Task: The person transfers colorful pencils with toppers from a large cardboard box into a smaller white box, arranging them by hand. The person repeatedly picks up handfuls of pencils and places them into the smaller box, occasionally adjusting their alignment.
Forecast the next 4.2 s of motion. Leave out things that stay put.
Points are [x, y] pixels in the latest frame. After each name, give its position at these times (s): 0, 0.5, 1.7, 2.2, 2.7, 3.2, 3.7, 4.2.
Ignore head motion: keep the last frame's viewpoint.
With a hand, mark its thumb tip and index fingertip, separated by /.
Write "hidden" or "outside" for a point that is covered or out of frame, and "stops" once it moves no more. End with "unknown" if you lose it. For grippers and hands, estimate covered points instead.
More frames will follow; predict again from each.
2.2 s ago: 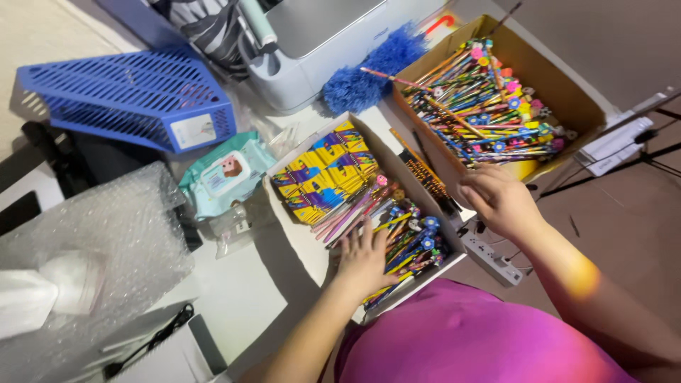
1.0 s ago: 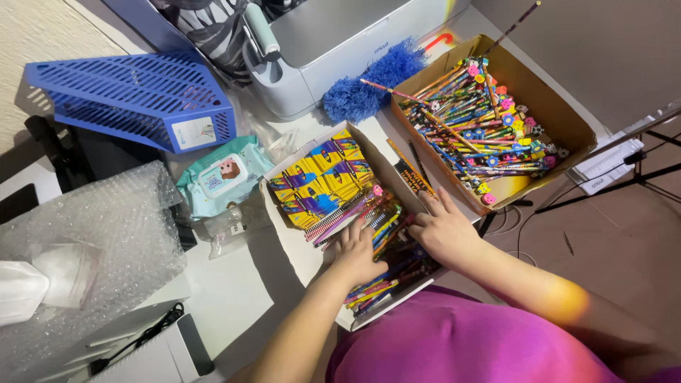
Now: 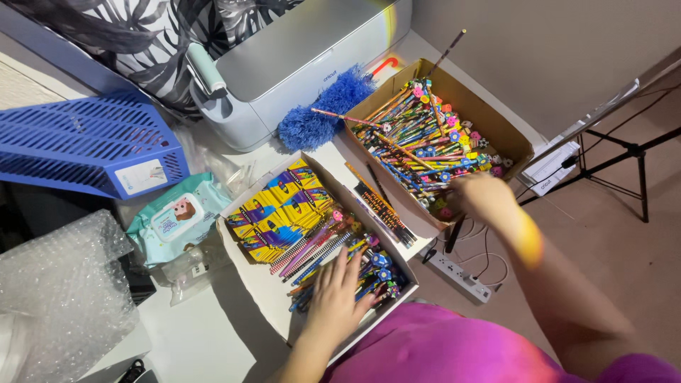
first bunch of colorful topper pencils: hidden [458, 170] [373, 196] [345, 233] [342, 245] [332, 259] [315, 269] [335, 288]
left hand: [373, 294]/[359, 252] [346, 306]/[338, 282] [386, 229]/[356, 203] [341, 229]/[343, 212] [331, 233]/[334, 220] [333, 262]/[328, 234] [310, 253]/[313, 250] [322, 274]/[331, 265]
right hand: [452, 201]/[459, 195] [473, 178]/[469, 171] [380, 219]/[373, 221] [361, 236]/[353, 234] [361, 245]/[355, 247] [374, 225]/[365, 224] [370, 215]/[378, 235] [354, 276]/[357, 269]

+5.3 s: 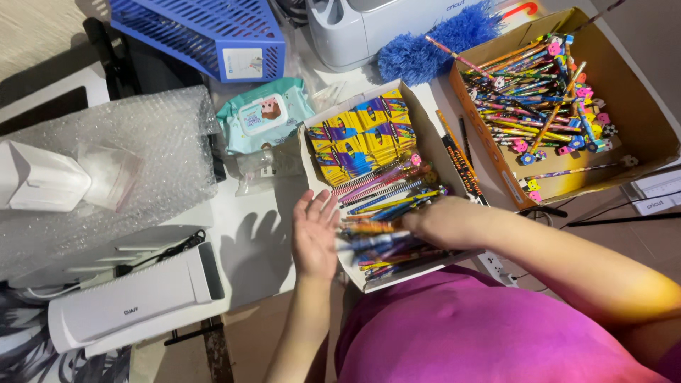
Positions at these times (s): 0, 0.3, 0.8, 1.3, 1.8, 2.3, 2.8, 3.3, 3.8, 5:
first bunch of colorful topper pencils: [388, 234] [397, 233] [422, 234] [420, 236] [422, 223] [422, 223] [422, 223] [422, 223] [422, 223] hidden
second bunch of colorful topper pencils: hidden hidden hidden hidden hidden hidden [532, 114] [529, 110] [542, 119] [500, 140]
white and dark patterned pencil: hidden hidden [493, 167] [466, 175] [462, 167] stops
left hand: [297, 208]/[310, 193] [384, 231]/[388, 208] [386, 236]/[389, 226] [393, 249]/[383, 233] [416, 238]/[398, 191] [395, 232]/[412, 204] [381, 234]/[378, 211] [380, 231]/[381, 214] [380, 234]/[381, 218] [513, 122]/[518, 128]
right hand: [416, 233]/[412, 229] [412, 259]/[418, 235] [508, 217]/[508, 193] [471, 197]/[470, 186] [506, 204]/[502, 195] [579, 173]/[570, 166] [547, 144]/[550, 144] [502, 129]/[523, 79] [525, 126]/[535, 121] [508, 127]/[514, 120]

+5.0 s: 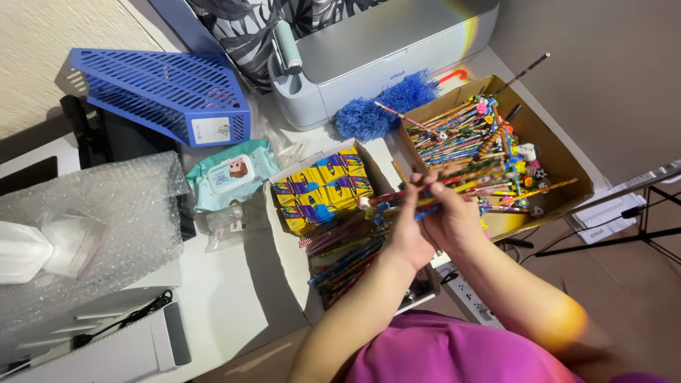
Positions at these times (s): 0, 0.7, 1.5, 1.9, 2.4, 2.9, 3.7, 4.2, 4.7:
second bunch of colorful topper pencils: [431, 194] [330, 225] [317, 238] [283, 241] [287, 248] [281, 276] [323, 279] [343, 269] [355, 266]
black and orange patterned pencil: [494, 138] [434, 168] [407, 193] [416, 200] stops
left hand: [434, 181]/[446, 182] [299, 207]/[301, 210] [296, 215]/[293, 214] [271, 221]/[267, 220] [278, 231]/[272, 223] [282, 262]/[274, 251] [324, 268]/[325, 254] [355, 265]/[351, 245] [372, 265]/[377, 259]
right hand: [434, 183]/[440, 176] [403, 204]/[403, 205] [384, 239]/[387, 210] [406, 262]/[400, 255] [357, 258]/[369, 253] [342, 251]/[345, 255] [546, 164]/[547, 163] [455, 178]/[453, 170] [385, 236]/[381, 219]

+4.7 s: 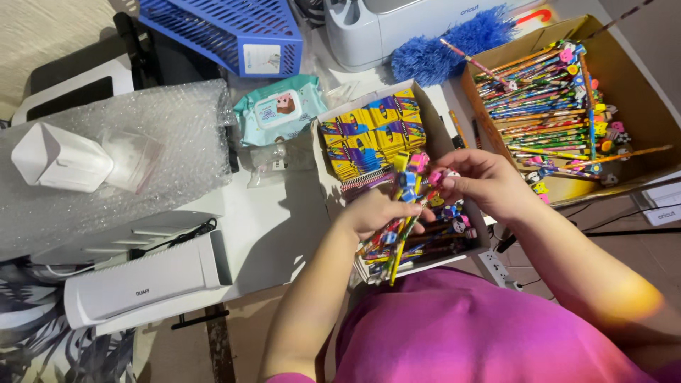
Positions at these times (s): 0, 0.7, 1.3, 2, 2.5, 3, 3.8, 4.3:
second bunch of colorful topper pencils: [404, 211] [339, 167] [309, 193] [342, 204] [404, 196] [421, 202] [428, 207] [418, 201]
left hand: [425, 210]/[429, 206] [348, 148]/[352, 140] [314, 175]/[317, 160] [353, 189]/[358, 159] [426, 185]/[422, 185] [462, 188]/[444, 198] [454, 207]/[441, 206] [446, 196]/[444, 188]
right hand: [442, 182]/[438, 164] [475, 211]/[467, 203] [449, 202]/[443, 196] [358, 259]/[367, 256] [479, 168]/[471, 148] [484, 169]/[474, 163] [461, 193]/[461, 188] [458, 199]/[461, 186]

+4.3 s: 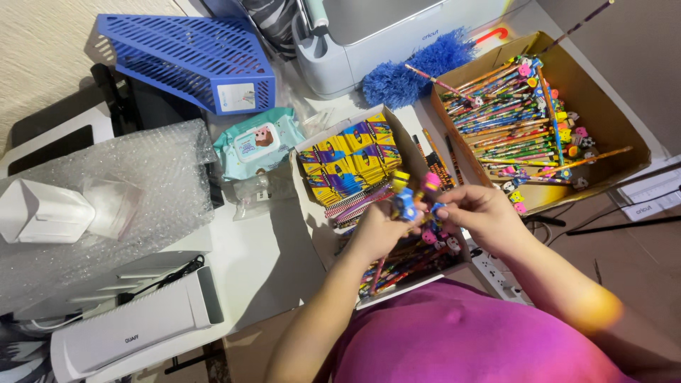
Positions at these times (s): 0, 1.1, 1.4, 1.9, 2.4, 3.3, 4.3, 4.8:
second bunch of colorful topper pencils: [399, 221] [399, 228] [404, 225] [402, 251] [408, 250] [402, 237] [399, 232] [397, 230]
left hand: [424, 215]/[422, 207] [406, 212]/[411, 202] [425, 223]/[424, 222] [416, 251]/[417, 254] [428, 277]/[408, 211] [391, 256]/[415, 223] [384, 259]/[390, 225] [380, 250]/[383, 234]
right hand: [437, 216]/[439, 203] [444, 195]/[436, 189] [446, 191]/[437, 175] [443, 252]/[437, 232] [450, 256]/[451, 234] [434, 245]/[437, 233] [504, 193]/[503, 184] [426, 255]/[435, 238]

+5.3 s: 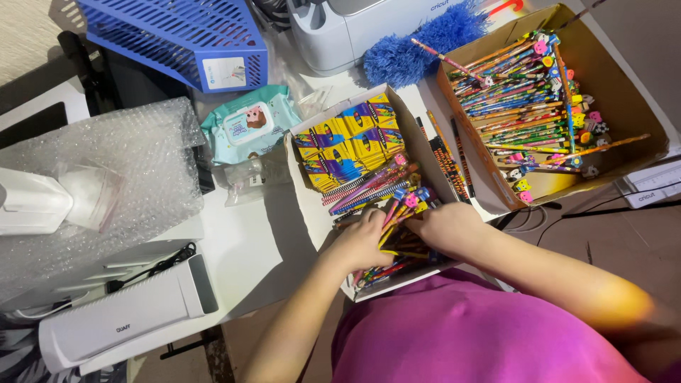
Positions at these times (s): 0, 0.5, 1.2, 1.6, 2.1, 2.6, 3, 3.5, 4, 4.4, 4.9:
second bunch of colorful topper pencils: [394, 221] [390, 220] [410, 233] [403, 236] [400, 220] [406, 215] [406, 215] [406, 215] [406, 215] [400, 225] [406, 226]
left hand: [391, 258]/[382, 229] [379, 243]/[375, 226] [389, 260]/[406, 227] [405, 259]/[410, 212] [394, 238]/[389, 205] [386, 232]/[385, 190] [392, 235]/[397, 198] [424, 260]/[403, 208] [385, 244]/[389, 244] [396, 258]/[389, 257] [388, 262]/[382, 250]
right hand: [421, 229]/[420, 229] [458, 233]/[463, 248] [438, 261]/[448, 255] [436, 259]/[432, 229] [436, 223]/[429, 193] [432, 228]/[438, 210] [433, 241]/[440, 243] [447, 229]/[448, 219] [508, 175]/[527, 171] stops

